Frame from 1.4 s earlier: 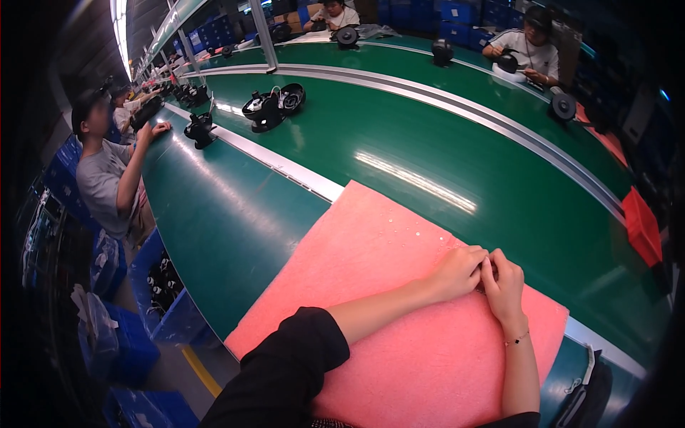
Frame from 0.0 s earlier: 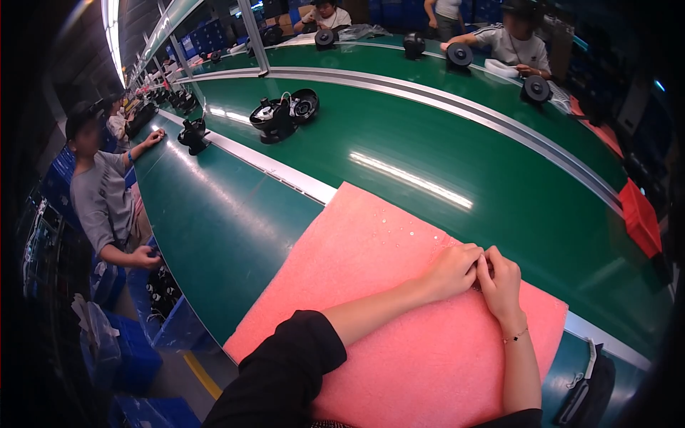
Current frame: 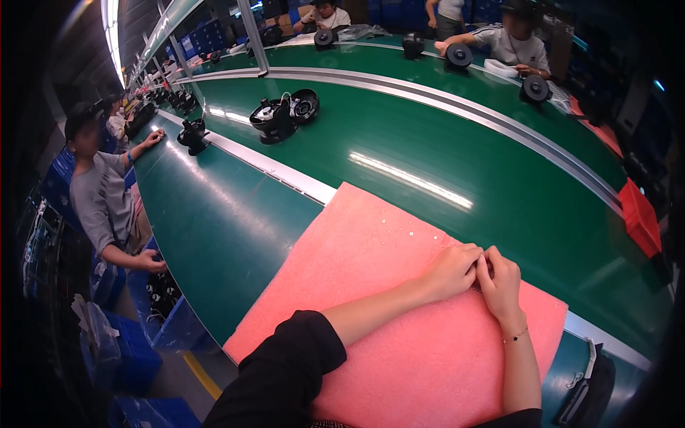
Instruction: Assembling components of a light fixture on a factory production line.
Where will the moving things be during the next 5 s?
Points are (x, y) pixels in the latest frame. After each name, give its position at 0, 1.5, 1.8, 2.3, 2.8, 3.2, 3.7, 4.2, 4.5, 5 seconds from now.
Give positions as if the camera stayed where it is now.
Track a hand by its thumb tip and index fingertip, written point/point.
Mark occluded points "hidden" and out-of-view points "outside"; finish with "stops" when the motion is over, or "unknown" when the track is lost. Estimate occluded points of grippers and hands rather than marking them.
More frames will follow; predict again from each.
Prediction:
black round light fixture with wired cover: (284, 114) (310, 120) (314, 122) (417, 164) (465, 186) (443, 283) (407, 362) (407, 367) (399, 365) (398, 360)
right hand: (480, 257)/(485, 266) (413, 304)/(411, 274) (411, 304)/(409, 275) (463, 278)/(460, 242) (514, 294)/(508, 289) (516, 357)/(535, 319) (481, 388)/(493, 346) (445, 396)/(469, 371) (433, 371)/(464, 361) (434, 347)/(461, 343)

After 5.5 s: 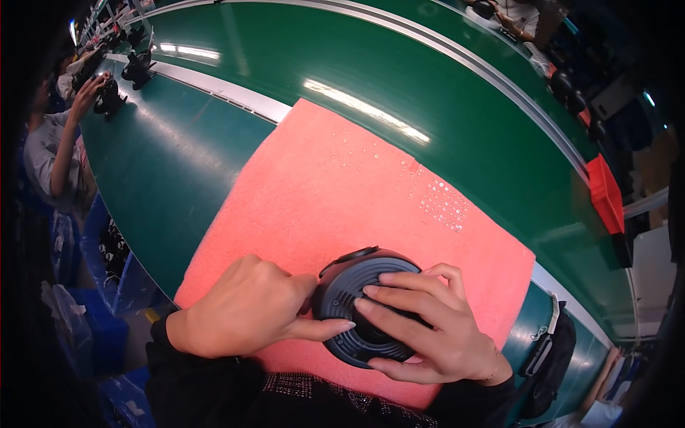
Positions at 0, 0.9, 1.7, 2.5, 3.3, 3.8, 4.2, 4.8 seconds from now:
black round light fixture with wired cover: (369, 306) (498, 305) (491, 290) (578, 225) (562, 194) (544, 179) (542, 172) (545, 184)
left hand: (329, 327)/(286, 306) (388, 327)/(415, 227) (350, 222)/(357, 192) (409, 123)/(442, 141) (417, 121)/(455, 128) (414, 121)/(439, 122) (437, 137)/(428, 114) (453, 167)/(453, 149)
right hand: (374, 361)/(359, 309) (393, 339)/(468, 222) (394, 288)/(426, 200) (427, 237)/(515, 185) (449, 211)/(521, 172) (440, 205)/(463, 207) (450, 200)/(460, 184) (528, 186)/(507, 197)

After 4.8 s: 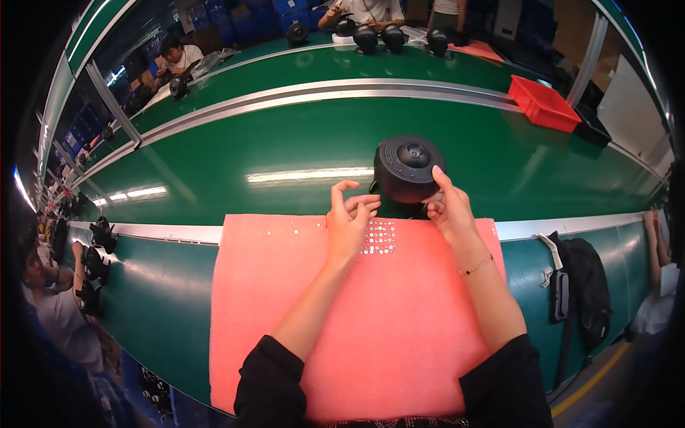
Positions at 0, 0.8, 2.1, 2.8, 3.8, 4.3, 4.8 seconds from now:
black round light fixture with wired cover: (408, 171) (519, 178) stops
left hand: (362, 200)/(354, 185) (356, 204)/(361, 201) (387, 218)/(379, 190) (392, 220)/(392, 206) stops
right hand: (435, 168)/(427, 189) (423, 193)/(433, 211) (392, 224)/(399, 224) (395, 229)/(395, 213) (402, 221)/(397, 218) stops

